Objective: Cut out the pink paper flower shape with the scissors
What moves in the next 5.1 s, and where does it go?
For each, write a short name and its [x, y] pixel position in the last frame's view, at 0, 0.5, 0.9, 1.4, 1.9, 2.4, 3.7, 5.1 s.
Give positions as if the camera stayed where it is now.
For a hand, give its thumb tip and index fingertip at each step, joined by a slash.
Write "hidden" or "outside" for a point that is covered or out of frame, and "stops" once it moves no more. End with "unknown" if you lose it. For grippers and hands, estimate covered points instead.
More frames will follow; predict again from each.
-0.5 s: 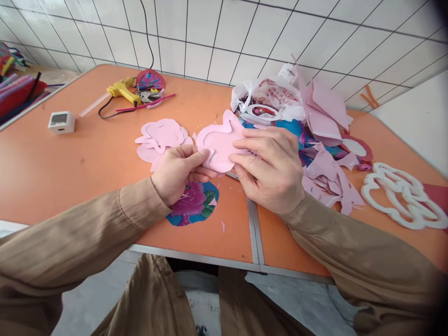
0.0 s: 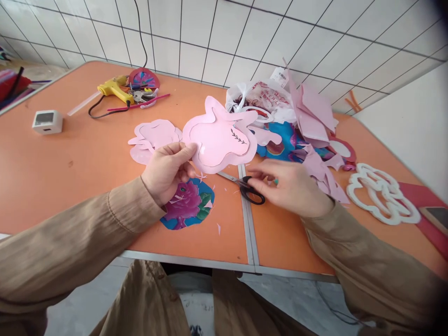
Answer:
black-handled scissors: [242, 185] [243, 193] [254, 195] [258, 189] [250, 190] [247, 191] stops
left hand: [197, 144]/[193, 156] [195, 147]/[195, 156] [192, 146]/[192, 153] [192, 143]/[187, 157] [200, 145]/[192, 159] [208, 151]/[197, 162] [206, 151]/[198, 161] [201, 151]/[199, 160]
right hand: [253, 177]/[246, 173] [264, 190]/[239, 189] [263, 197]/[242, 195] [257, 197]/[252, 184] [254, 195]/[246, 183] [254, 193]/[242, 185] [258, 198]/[242, 188] [258, 195]/[245, 187]

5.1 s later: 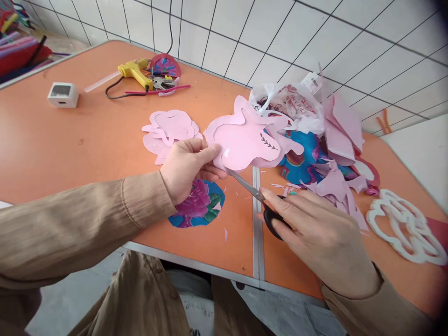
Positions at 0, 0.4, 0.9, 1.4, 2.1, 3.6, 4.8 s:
pink paper flower cutout with black leaf print: [244, 138] [243, 137] [245, 135] [246, 136] [245, 134] [250, 133] [243, 129]
left hand: [218, 147]/[215, 156] [217, 147]/[217, 156] [220, 145]/[214, 155] [223, 145]/[216, 157] [220, 144]/[219, 156] [224, 145]/[219, 158] [224, 147]/[225, 156]
right hand: [273, 205]/[260, 193] [273, 205]/[260, 193] [264, 211]/[257, 194] [264, 208]/[254, 196] [267, 207]/[256, 196] [260, 208]/[252, 195] [258, 210]/[253, 195]

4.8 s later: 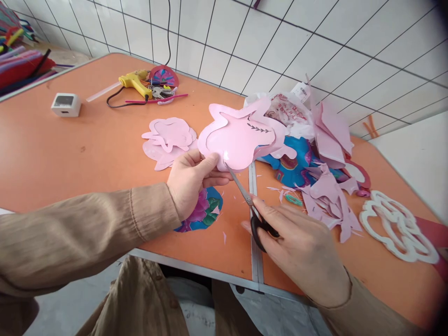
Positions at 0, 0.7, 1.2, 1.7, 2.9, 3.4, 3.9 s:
pink paper flower cutout with black leaf print: [238, 136] [244, 135] [247, 139] [247, 138] [242, 138] [241, 137] [246, 138]
left hand: [221, 153]/[222, 161] [229, 151]/[224, 168] [231, 156]/[226, 171] [234, 157]/[228, 174] [237, 160]/[231, 173] [238, 162]/[232, 173] [237, 162]/[228, 177]
right hand: [255, 213]/[250, 199] [246, 213]/[245, 200] [241, 211]/[241, 195] [242, 210]/[238, 192] [243, 209]/[240, 194] [243, 210]/[240, 193] [245, 210]/[244, 199]

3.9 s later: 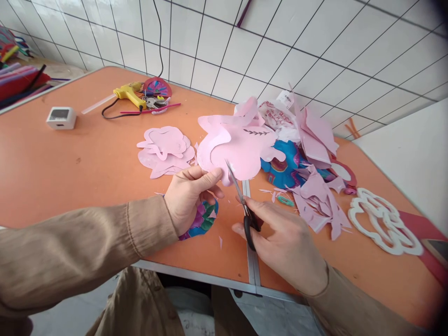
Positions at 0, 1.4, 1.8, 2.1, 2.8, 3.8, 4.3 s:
pink paper flower cutout with black leaf print: [234, 146] [246, 165] [242, 186] [235, 188] [238, 166] [231, 180] [231, 184]
black-handled scissors: [244, 203] [256, 207] stops
left hand: [227, 168]/[221, 183] [221, 170]/[210, 173] [223, 184]/[222, 184] [224, 188]/[221, 186] [230, 163]/[220, 170] [226, 160]/[217, 172] [225, 159]/[223, 166]
right hand: [238, 213]/[237, 203] [266, 182]/[258, 184] [267, 178]/[253, 159] [249, 171]/[247, 168] [251, 146]/[255, 161] [240, 151]/[245, 169] [239, 155]/[241, 170]

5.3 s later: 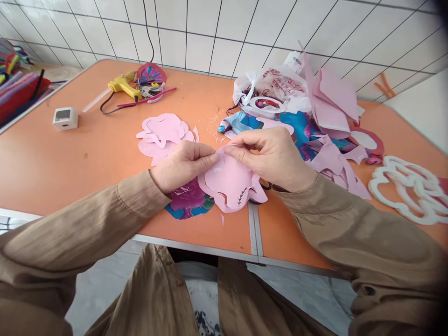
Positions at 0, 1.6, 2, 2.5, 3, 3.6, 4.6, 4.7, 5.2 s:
pink paper flower cutout with black leaf print: [230, 180] [228, 178] [230, 194] [223, 133] [211, 118] [226, 125] [223, 131] [221, 130] [215, 128]
left hand: [220, 157]/[201, 170] [227, 154]/[213, 164] [223, 178]/[206, 183] [208, 128]/[192, 144] [198, 120]/[189, 138] [215, 134]/[205, 153] [215, 143]/[213, 148] [215, 142]/[211, 145] [211, 140]/[201, 142]
right hand: [223, 148]/[230, 160] [226, 151]/[228, 163] [216, 167]/[224, 175] [265, 132]/[261, 113] [237, 147]/[251, 157] [203, 154]/[208, 147] [218, 139]/[215, 150] [231, 129]/[219, 148] [251, 186]/[237, 172]

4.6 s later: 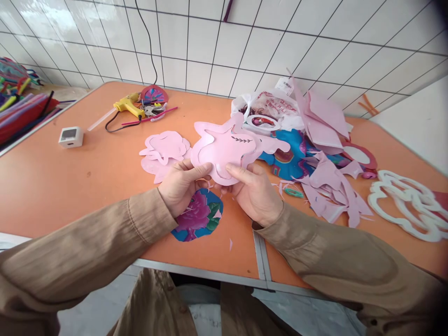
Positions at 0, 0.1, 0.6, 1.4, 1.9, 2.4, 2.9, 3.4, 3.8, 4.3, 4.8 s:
pink paper flower cutout with black leaf print: [225, 152] [224, 151] [217, 148] [213, 141] [213, 141] [211, 141] [216, 145] [223, 154] stops
black-handled scissors: hidden hidden [248, 196] [255, 210] [251, 218] [250, 206] [244, 207] [233, 202] stops
left hand: [219, 163]/[216, 167] [218, 162]/[213, 164] [214, 160]/[204, 161] [212, 155]/[199, 159] [214, 155]/[202, 161] [215, 156]/[202, 162] [220, 160]/[207, 166] [219, 165]/[216, 171] [225, 166]/[217, 173] [224, 166]/[217, 174] [221, 168]/[218, 174]
right hand: [222, 161]/[218, 170] [234, 153]/[222, 168] [254, 203]/[239, 189] [272, 222]/[259, 219] [258, 266]/[233, 223] [256, 217]/[237, 216] [235, 221]/[229, 215] [221, 217]/[234, 214] [216, 214]/[222, 205] stops

